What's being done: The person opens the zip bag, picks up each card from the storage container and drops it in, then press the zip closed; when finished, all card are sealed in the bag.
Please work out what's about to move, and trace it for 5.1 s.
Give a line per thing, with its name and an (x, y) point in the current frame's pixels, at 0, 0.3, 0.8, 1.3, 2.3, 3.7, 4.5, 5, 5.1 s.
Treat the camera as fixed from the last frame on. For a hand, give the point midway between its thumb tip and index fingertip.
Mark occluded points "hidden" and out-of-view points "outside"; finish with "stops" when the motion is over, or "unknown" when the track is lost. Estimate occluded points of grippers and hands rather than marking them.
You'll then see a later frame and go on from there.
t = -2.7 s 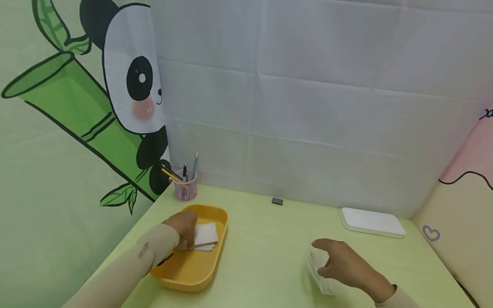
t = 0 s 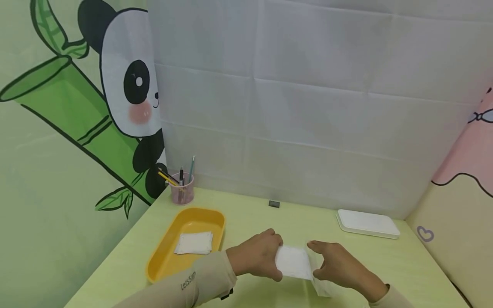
plain white card: (293, 263) (293, 263) (295, 262) (300, 261) (306, 262) hidden hidden hidden hidden
left hand: (273, 262) (273, 263) (274, 263) (285, 261) (294, 263) (264, 254) (230, 235) (207, 229) (202, 229)

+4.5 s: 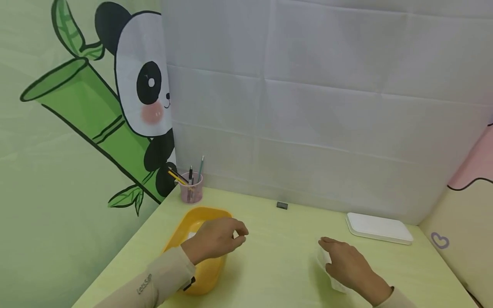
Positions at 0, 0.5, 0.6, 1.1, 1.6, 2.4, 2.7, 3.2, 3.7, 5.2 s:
translucent zip bag: (330, 273) (328, 276) (328, 277) (327, 276) (327, 277) (333, 272) (333, 272) (335, 271) (331, 276) (326, 290)
plain white card: (192, 235) (192, 235) (192, 235) (192, 235) (211, 240) (232, 235) (233, 234) (236, 226) (241, 220) (283, 263)
left hand: (238, 236) (215, 228) (211, 228) (192, 234) (192, 242) (195, 242) (194, 242) (194, 234) (206, 223) (264, 249)
right hand: (317, 252) (316, 259) (316, 259) (311, 257) (311, 258) (317, 254) (318, 254) (319, 253) (316, 258) (310, 269)

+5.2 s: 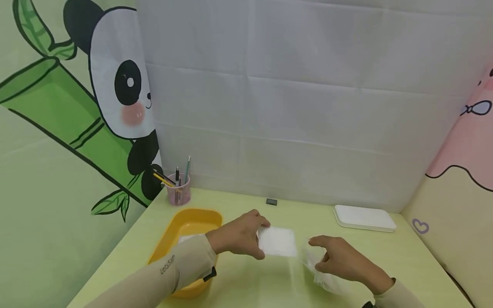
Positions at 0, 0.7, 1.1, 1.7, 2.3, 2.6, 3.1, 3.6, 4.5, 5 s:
translucent zip bag: (321, 273) (324, 276) (323, 275) (323, 276) (319, 275) (318, 274) (325, 255) stops
plain white card: (277, 241) (295, 252) (298, 253) (305, 254) (308, 256) hidden hidden hidden hidden hidden
white card with drawing: (187, 240) (187, 240) (187, 240) (187, 240) (187, 240) (187, 240) (187, 240) (187, 240) (203, 241) (202, 243)
left hand: (259, 240) (279, 250) (279, 255) (291, 257) (296, 261) (297, 264) (278, 243) (219, 224) (193, 244) (188, 248)
right hand: (304, 254) (304, 254) (301, 254) (302, 254) (300, 253) (299, 252) (308, 240) stops

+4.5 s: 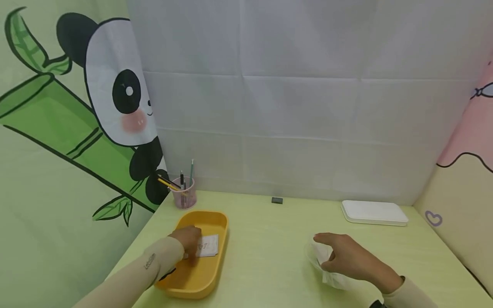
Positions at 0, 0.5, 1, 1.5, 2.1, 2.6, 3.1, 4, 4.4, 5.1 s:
translucent zip bag: (326, 266) (322, 268) (318, 271) (321, 270) (328, 252) (328, 252) (328, 259) (321, 275) (322, 275) (325, 267)
white card with drawing: (204, 246) (204, 248) (199, 239) (212, 222) (259, 217) (285, 228) (300, 241) (298, 256) (300, 257) (306, 245)
left hand: (190, 250) (184, 254) (179, 246) (195, 228) (246, 220) (271, 232) (283, 245) (274, 263) (276, 263) (289, 250)

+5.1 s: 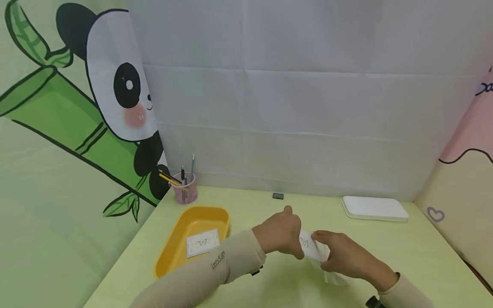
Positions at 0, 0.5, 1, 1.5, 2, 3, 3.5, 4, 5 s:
translucent zip bag: (328, 268) (330, 262) (330, 263) (330, 262) (328, 260) (326, 254) (327, 254) stops
white card with drawing: (203, 243) (203, 243) (203, 243) (203, 243) (203, 243) (203, 243) (203, 243) (212, 239) (212, 240)
left hand: (289, 250) (301, 246) (302, 248) (309, 251) (310, 250) (233, 222) (199, 241) (197, 245) (197, 245)
right hand: (309, 249) (309, 242) (310, 243) (309, 244) (309, 243) (312, 240) stops

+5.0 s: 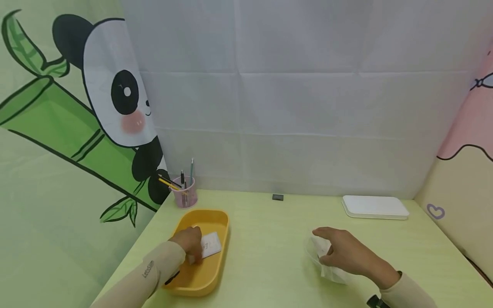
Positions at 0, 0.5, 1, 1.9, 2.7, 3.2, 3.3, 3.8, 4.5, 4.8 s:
translucent zip bag: (325, 261) (327, 260) (328, 262) (327, 260) (331, 257) (331, 259) (331, 258) (324, 256) (320, 253) (319, 252)
white card with drawing: (208, 245) (207, 229) (235, 223) (283, 223) (315, 230) (317, 232) (318, 232) (317, 240) (317, 244) hidden
left hand: (192, 250) (193, 234) (223, 222) (273, 226) (298, 229) (303, 232) (303, 234) stops
right hand: (309, 245) (309, 243) (308, 241) (308, 237) (311, 234) (311, 233) (310, 232) (308, 235) stops

